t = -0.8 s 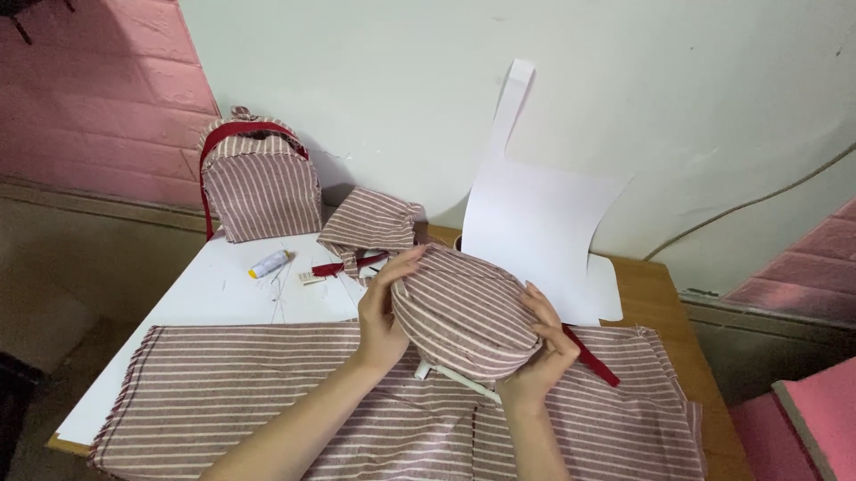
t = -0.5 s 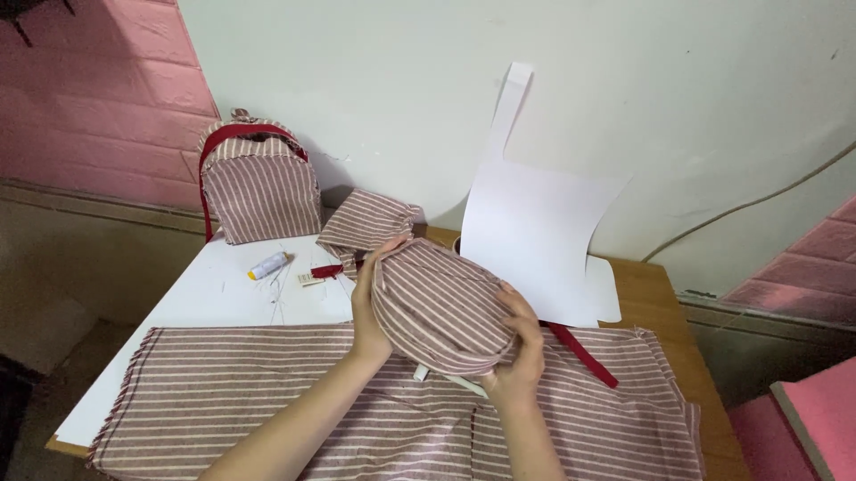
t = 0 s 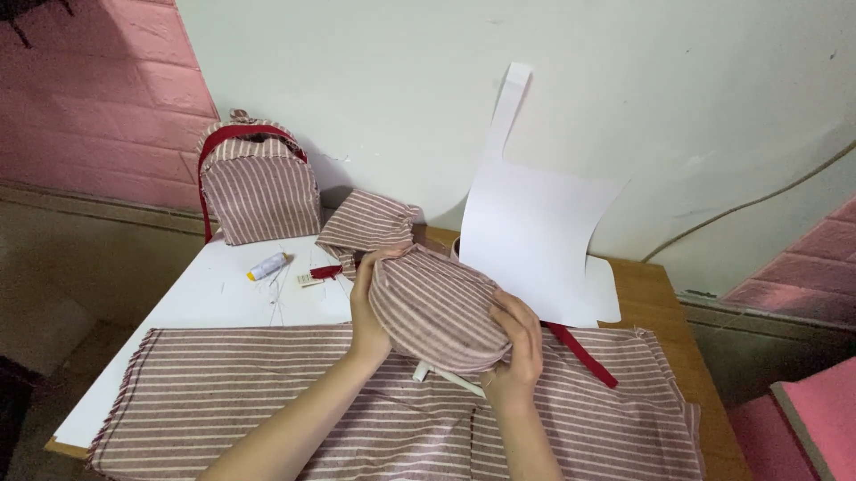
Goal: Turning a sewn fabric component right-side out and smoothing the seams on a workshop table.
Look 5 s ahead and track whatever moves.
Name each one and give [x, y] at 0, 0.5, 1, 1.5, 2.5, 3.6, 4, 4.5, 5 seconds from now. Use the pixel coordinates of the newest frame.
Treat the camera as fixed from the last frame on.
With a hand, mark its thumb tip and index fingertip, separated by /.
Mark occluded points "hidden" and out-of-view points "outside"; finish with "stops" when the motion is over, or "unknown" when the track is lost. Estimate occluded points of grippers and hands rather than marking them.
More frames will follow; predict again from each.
round striped fabric pouch: [437, 309] [469, 276] [468, 310] [470, 317] [451, 292] [480, 269] [481, 272] [461, 265] [447, 244]
left hand: [406, 278]/[399, 254] [433, 285]/[422, 251] [435, 308]/[434, 261] [438, 315]/[441, 263] [422, 291]/[424, 271] [432, 283]/[421, 253] [435, 289]/[420, 246] [418, 270]/[406, 249] [404, 259]/[391, 242]
right hand: [479, 327]/[496, 308] [491, 304]/[520, 288] [504, 303]/[521, 280] [509, 312]/[521, 303] [491, 324]/[507, 291] [495, 304]/[507, 290] [497, 302]/[515, 290] [470, 327]/[481, 307] [493, 408]/[487, 386]

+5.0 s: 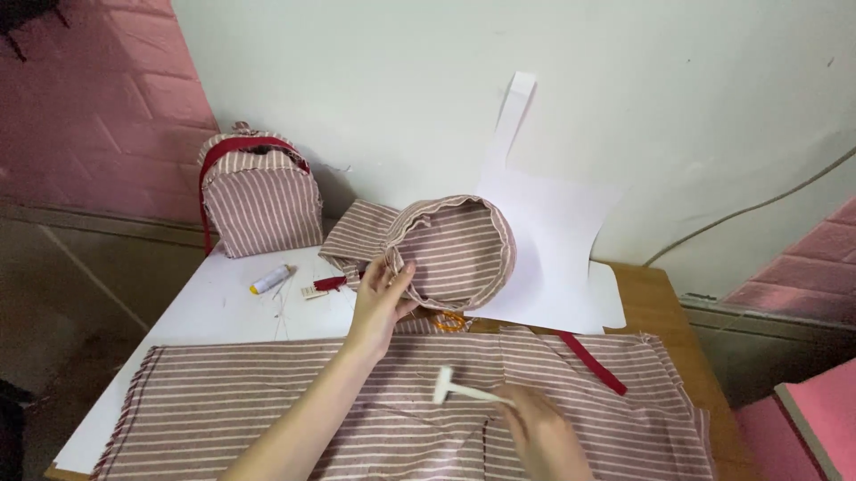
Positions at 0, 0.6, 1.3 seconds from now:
round striped fabric pouch: [452, 253] [450, 255] [474, 292]
small white mallet: [473, 393] [592, 343] [619, 317]
left hand: [410, 268]/[395, 251] [413, 270]/[393, 252] [429, 280]/[422, 264]
right hand: [501, 416]/[494, 394] [585, 367]/[583, 356] [593, 327]/[579, 339]

